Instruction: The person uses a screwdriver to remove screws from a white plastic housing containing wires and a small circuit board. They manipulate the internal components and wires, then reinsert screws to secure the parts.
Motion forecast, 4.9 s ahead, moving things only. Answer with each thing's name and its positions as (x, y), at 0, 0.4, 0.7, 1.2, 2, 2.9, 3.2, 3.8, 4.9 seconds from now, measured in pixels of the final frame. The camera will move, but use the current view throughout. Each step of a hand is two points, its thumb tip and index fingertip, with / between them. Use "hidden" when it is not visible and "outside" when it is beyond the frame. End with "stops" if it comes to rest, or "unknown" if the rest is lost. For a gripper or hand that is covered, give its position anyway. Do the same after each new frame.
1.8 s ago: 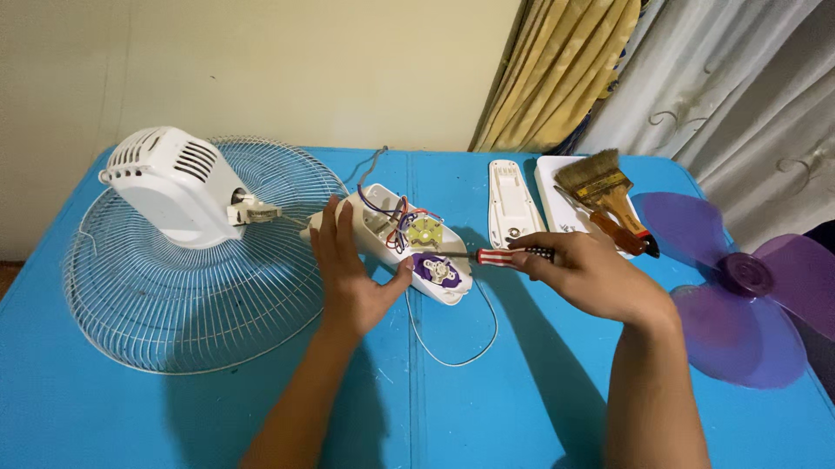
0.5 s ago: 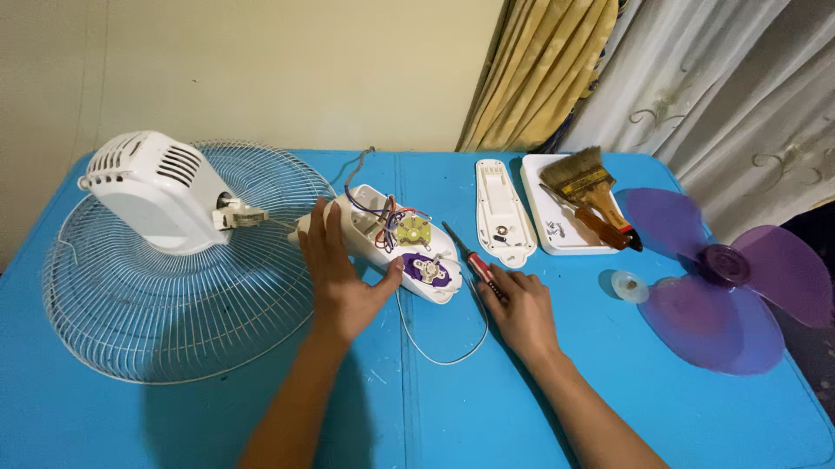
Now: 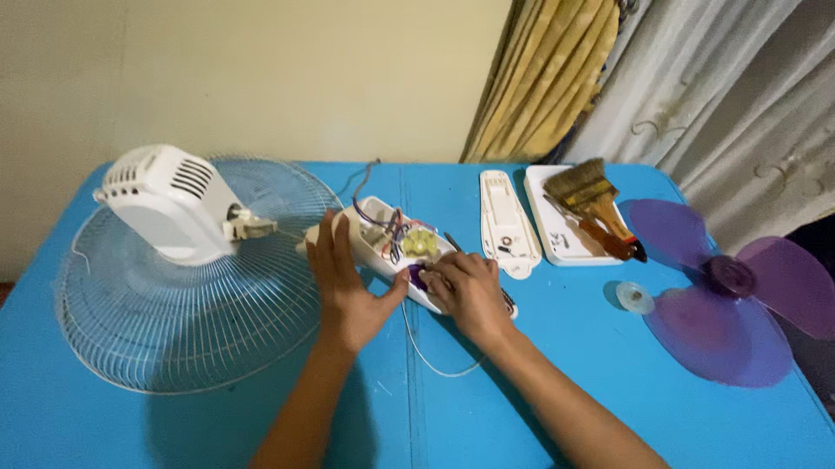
right hand: (429, 284)/(427, 271) (426, 280)/(426, 267) (476, 253)/(478, 246) (522, 258)/(525, 255) (438, 303)/(440, 270) (431, 293)/(433, 272) (431, 295)/(436, 274) (437, 296)/(431, 270) (451, 287)/(463, 267)

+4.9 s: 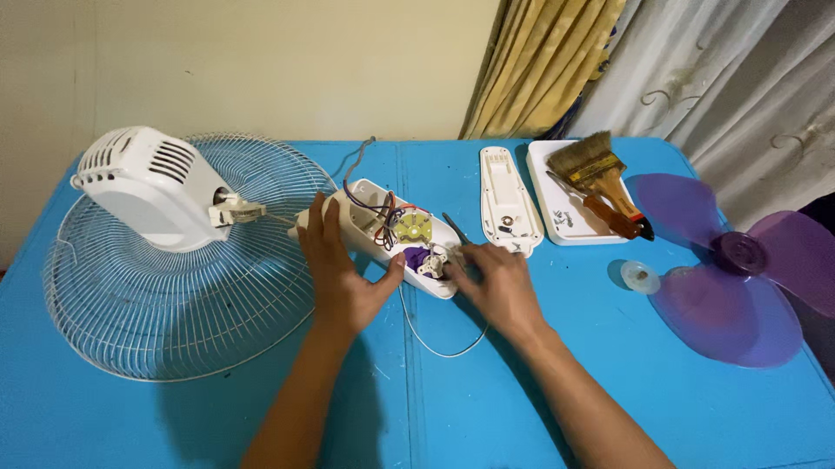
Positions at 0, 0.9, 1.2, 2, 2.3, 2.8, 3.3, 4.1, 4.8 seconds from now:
flag-patterned screwdriver: hidden (495, 238) (484, 247) (473, 250) (470, 252) (462, 257) (447, 265) stops
yellow-green circuit board with wires: (412, 228) (412, 228) (412, 228) (412, 227) (411, 208) (366, 196) (344, 208) (341, 201) (338, 195)
left hand: (402, 257)/(331, 203) (372, 249)/(336, 210) (351, 239)/(332, 198) (341, 201)/(351, 185) (339, 192)/(338, 191) (315, 182)/(317, 173) (311, 167)/(315, 171) (345, 208)/(348, 182) (340, 187)/(352, 182)
right hand: (449, 272)/(462, 252) (504, 255)/(505, 247) (488, 263)/(496, 244) (478, 263)/(484, 242) (420, 245)/(420, 220) (393, 196)/(383, 183) (366, 206)/(370, 192) (367, 209)/(391, 188) (393, 204)/(395, 191)

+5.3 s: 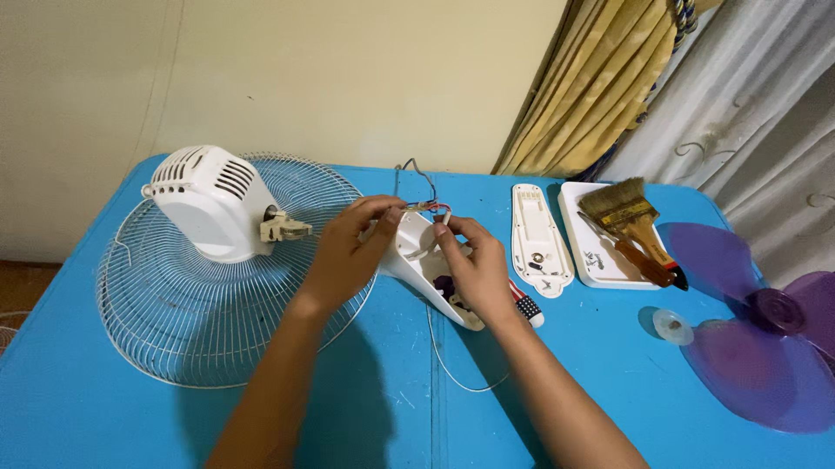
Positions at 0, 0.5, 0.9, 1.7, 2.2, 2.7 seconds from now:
yellow-green circuit board with wires: (391, 216) (383, 213) (378, 223) (366, 239) (370, 239) (374, 247)
left hand: (396, 214)/(401, 205) (385, 215)/(385, 192) (369, 229)/(380, 199) (390, 232)/(389, 206) (396, 238)/(394, 215) (395, 248)/(395, 217)
right hand: (437, 227)/(437, 223) (415, 222)/(413, 205) (411, 236)/(392, 209) (401, 246)/(393, 204) (415, 245)/(399, 202) (413, 248)/(404, 217)

